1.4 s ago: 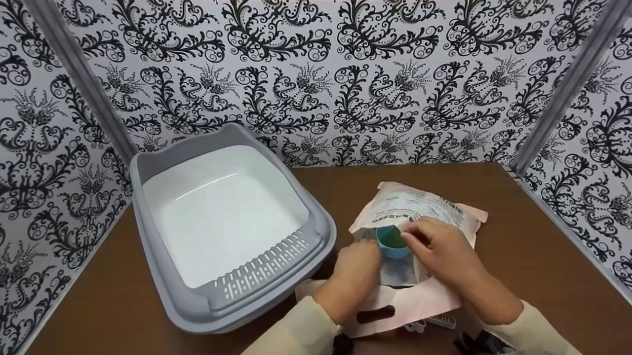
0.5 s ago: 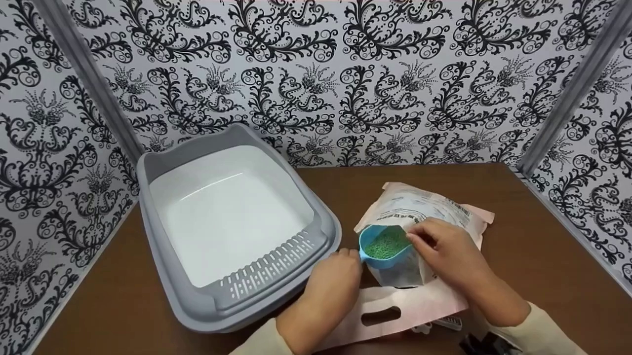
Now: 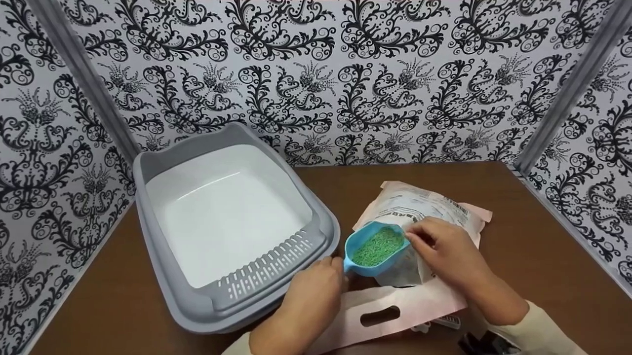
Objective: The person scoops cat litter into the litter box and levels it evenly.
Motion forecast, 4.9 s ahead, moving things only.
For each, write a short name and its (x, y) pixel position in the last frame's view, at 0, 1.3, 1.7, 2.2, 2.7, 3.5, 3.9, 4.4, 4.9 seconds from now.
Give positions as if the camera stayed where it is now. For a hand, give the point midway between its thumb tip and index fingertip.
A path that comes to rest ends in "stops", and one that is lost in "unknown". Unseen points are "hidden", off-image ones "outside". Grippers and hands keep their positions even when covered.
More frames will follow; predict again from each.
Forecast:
blue plastic scoop: (374, 249) (349, 251) (339, 243) (331, 237) (309, 228) (261, 207) (245, 198) (238, 199) (241, 194)
left hand: (343, 278) (315, 290) (306, 278) (298, 274) (279, 266) (232, 241) (218, 223) (212, 212) (218, 200)

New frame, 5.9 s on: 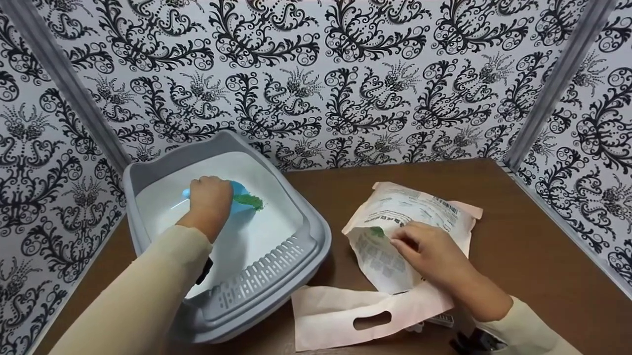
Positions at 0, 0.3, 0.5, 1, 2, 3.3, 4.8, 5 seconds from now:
blue plastic scoop: (238, 197) (238, 188) (239, 185) (238, 183) (239, 183) (292, 213) (342, 244) (346, 253)
left hand: (219, 199) (222, 192) (224, 191) (223, 191) (211, 195) (259, 240) (303, 264) (304, 272)

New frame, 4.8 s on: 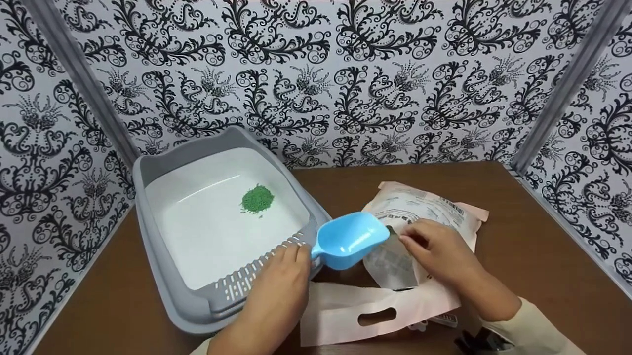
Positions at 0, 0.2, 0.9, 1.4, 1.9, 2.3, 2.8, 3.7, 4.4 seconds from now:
blue plastic scoop: (349, 241) (352, 250) (363, 268) (365, 275) (365, 275) (365, 273) (372, 262) (387, 240) (391, 233)
left hand: (309, 259) (310, 268) (326, 285) (329, 290) (330, 290) (333, 287) (347, 271) (374, 248) (388, 248)

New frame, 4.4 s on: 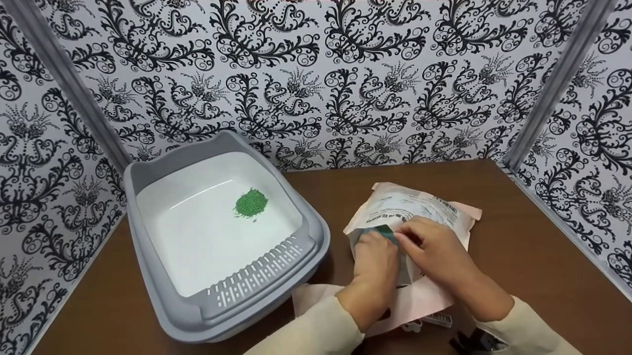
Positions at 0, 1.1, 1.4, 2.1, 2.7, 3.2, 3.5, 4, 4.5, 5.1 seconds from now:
blue plastic scoop: (384, 235) hidden hidden (384, 238) (383, 240) (383, 240) (383, 241) (385, 242) (377, 242) (369, 246)

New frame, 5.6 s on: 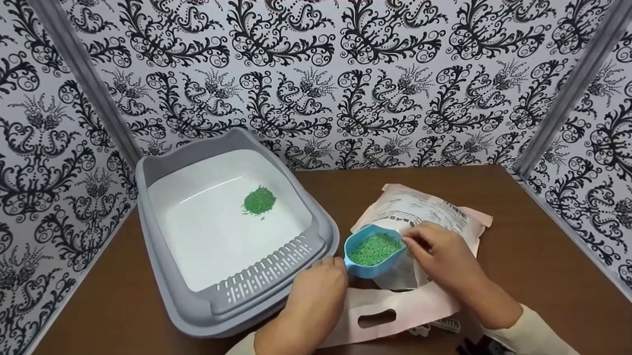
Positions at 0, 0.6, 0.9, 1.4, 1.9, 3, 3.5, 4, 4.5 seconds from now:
blue plastic scoop: (372, 251) (358, 257) (353, 253) (341, 240) (323, 230) (240, 205) (220, 208) stops
left hand: (336, 278) (321, 284) (318, 282) (306, 270) (289, 264) (208, 231) (193, 225) (193, 218) (194, 217)

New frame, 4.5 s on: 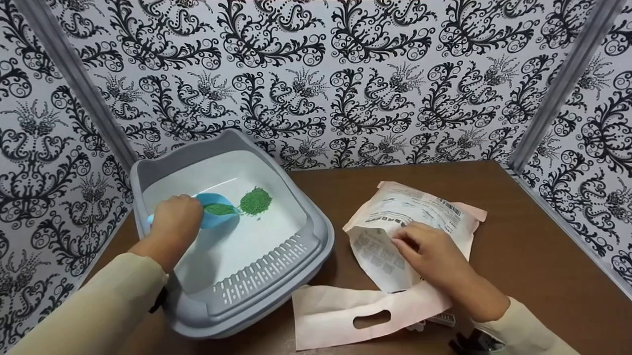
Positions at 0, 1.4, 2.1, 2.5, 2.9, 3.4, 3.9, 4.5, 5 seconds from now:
blue plastic scoop: (214, 210) (209, 199) (207, 195) (217, 195) (235, 199) (282, 215) (310, 217) (333, 223) (347, 247)
left hand: (189, 220) (190, 210) (190, 207) (191, 208) (197, 222) (247, 240) (279, 243) (300, 251) (312, 269)

